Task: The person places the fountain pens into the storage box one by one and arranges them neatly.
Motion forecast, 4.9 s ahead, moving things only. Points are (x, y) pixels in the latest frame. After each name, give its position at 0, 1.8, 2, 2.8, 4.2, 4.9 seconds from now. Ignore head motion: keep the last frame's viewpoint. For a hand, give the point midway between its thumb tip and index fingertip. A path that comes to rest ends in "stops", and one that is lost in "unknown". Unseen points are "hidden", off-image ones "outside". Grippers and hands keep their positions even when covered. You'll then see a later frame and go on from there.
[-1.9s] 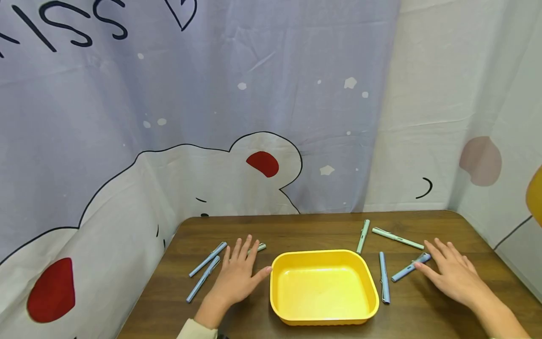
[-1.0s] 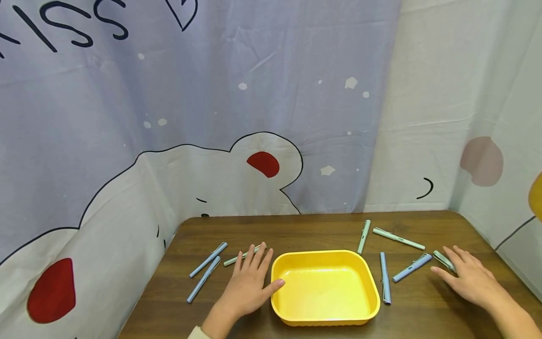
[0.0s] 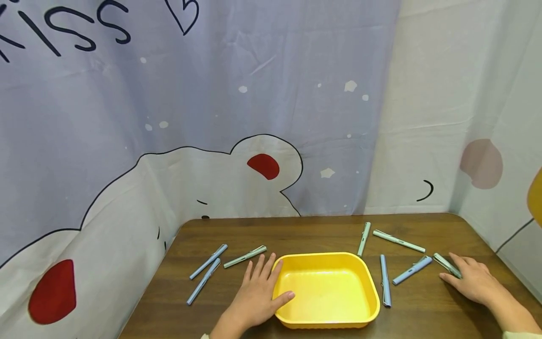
light green fountain pen: (451, 268) (462, 279) (457, 277) (409, 270) (362, 274) (343, 278)
right hand: (439, 259) (447, 261) (441, 257) (399, 250) (354, 250) (335, 255)

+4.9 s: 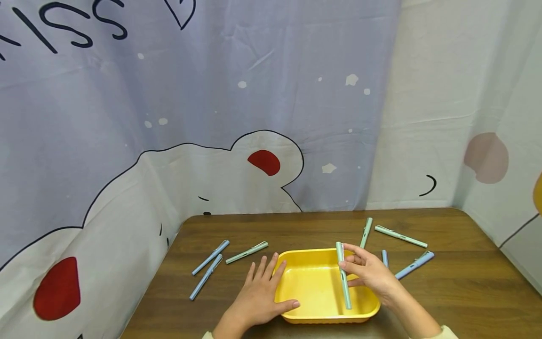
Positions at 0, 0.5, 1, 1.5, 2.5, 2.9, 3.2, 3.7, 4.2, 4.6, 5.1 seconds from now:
light green fountain pen: (344, 275) (333, 279) (321, 283) (309, 286) (295, 290) stops
right hand: (336, 252) (324, 256) (312, 261) (301, 267) (291, 274) (296, 277) (306, 272) (331, 255) (363, 249) (389, 250) (413, 252)

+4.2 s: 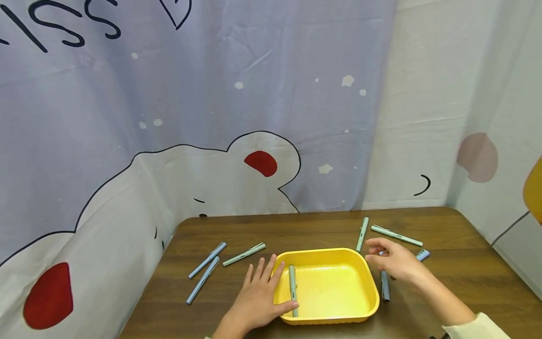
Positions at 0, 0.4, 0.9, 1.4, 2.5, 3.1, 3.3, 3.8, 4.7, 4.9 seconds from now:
light blue fountain pen: (418, 260) (418, 260) (418, 260) (418, 260) (416, 269) (426, 277) (422, 275) (416, 277) (394, 281) (391, 282)
right hand: (361, 248) (386, 250) (410, 250) (421, 252) (413, 260) (411, 260) (409, 256) (404, 256) (384, 251) (378, 251)

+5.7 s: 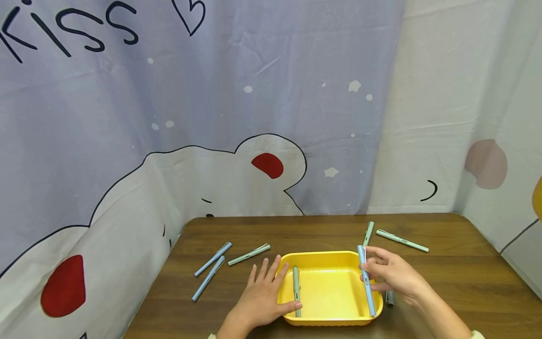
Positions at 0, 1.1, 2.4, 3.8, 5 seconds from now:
light blue fountain pen: (367, 281) (337, 284) (321, 288) (307, 290) (304, 291)
right hand: (358, 255) (329, 260) (313, 269) (305, 273) (347, 257)

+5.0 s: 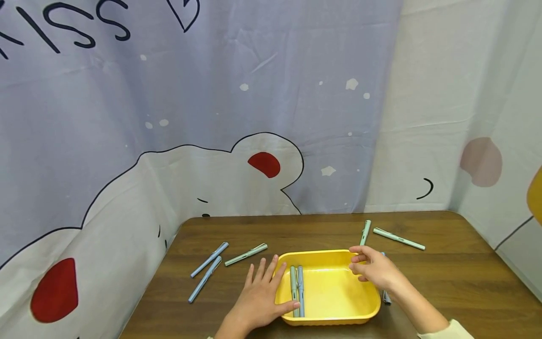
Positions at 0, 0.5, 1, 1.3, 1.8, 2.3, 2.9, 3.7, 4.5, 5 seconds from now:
light blue fountain pen: (386, 284) (386, 284) (386, 284) (386, 284) (386, 284) (386, 284) (393, 283) (402, 269) (384, 269) (367, 275)
right hand: (345, 257) (365, 251) (374, 257) (377, 265) (377, 277) (379, 283) (380, 285) (388, 268) (376, 255) (357, 258)

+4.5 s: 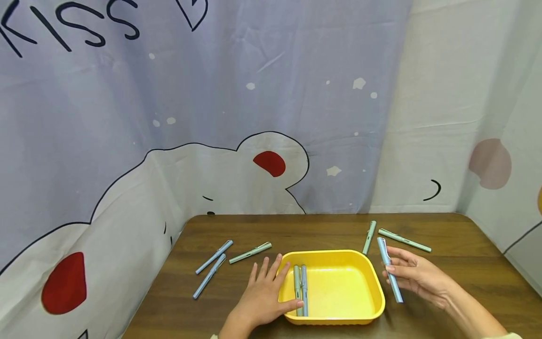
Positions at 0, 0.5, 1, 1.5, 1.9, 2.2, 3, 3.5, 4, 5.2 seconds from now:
light blue fountain pen: (390, 270) (372, 275) (351, 278) (336, 279) (326, 285) (321, 287) (314, 291) stops
right hand: (381, 256) (362, 258) (343, 264) (329, 270) (318, 280) (313, 282) (308, 285) (314, 283) (329, 269) (370, 236)

